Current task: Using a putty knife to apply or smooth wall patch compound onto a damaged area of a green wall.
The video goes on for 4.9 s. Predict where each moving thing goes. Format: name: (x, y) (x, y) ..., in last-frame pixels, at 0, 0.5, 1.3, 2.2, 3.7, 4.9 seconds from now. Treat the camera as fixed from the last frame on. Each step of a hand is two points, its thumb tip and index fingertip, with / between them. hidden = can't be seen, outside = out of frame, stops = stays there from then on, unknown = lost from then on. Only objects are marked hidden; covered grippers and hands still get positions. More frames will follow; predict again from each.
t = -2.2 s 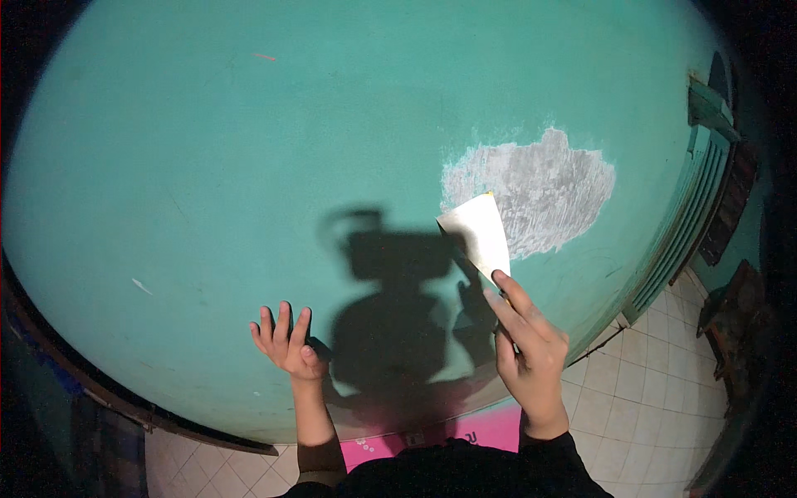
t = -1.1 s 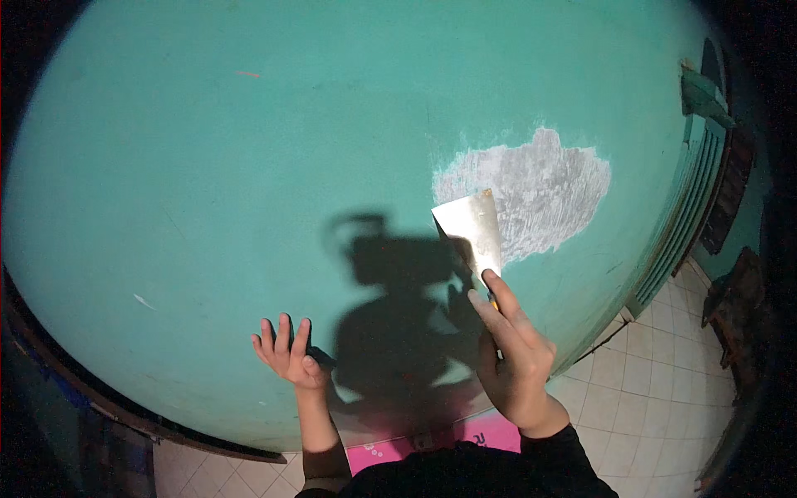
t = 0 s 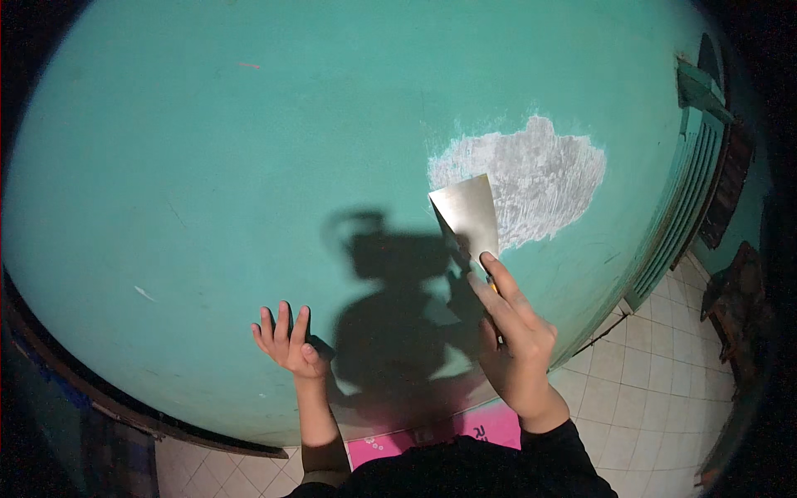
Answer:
putty knife with yellow-black handle: (478, 242) (483, 245) (487, 261) (481, 255) (473, 238) (483, 240)
right hand: (501, 320)/(481, 287) (500, 320)/(487, 288) (495, 311)/(499, 293) (492, 307)/(489, 284) (485, 296)/(477, 276) (496, 299)/(491, 279)

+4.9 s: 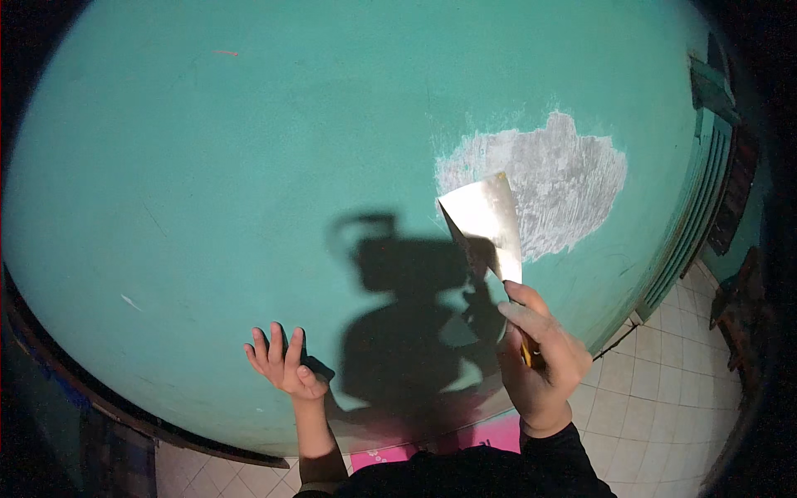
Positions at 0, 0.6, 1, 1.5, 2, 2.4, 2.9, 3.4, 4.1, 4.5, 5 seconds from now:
putty knife with yellow-black handle: (502, 258) (500, 260) (502, 255) (501, 258) (501, 262) (498, 254) (510, 260) (518, 260) (496, 284) (492, 262) (498, 266)
right hand: (515, 327)/(511, 305) (514, 322)/(510, 312) (516, 323)/(508, 311) (510, 330)/(508, 307) (514, 328)/(511, 313) (517, 324)/(511, 316) (520, 327)/(525, 313) (530, 326)/(533, 311) (516, 349)/(514, 335) (504, 327)/(515, 304) (505, 336)/(514, 311)

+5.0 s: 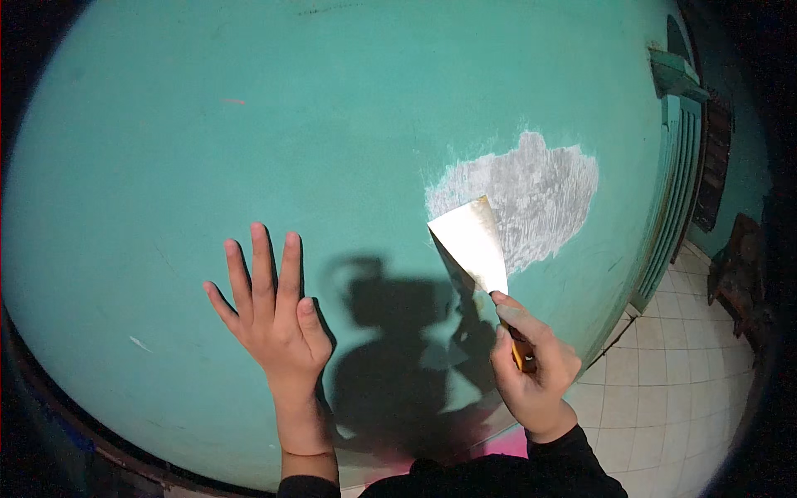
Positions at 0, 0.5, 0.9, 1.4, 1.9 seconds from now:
right hand: (503, 333)/(507, 309) (502, 331)/(509, 306) (506, 328)/(514, 302) (499, 325)/(506, 297) (509, 326)/(520, 286)

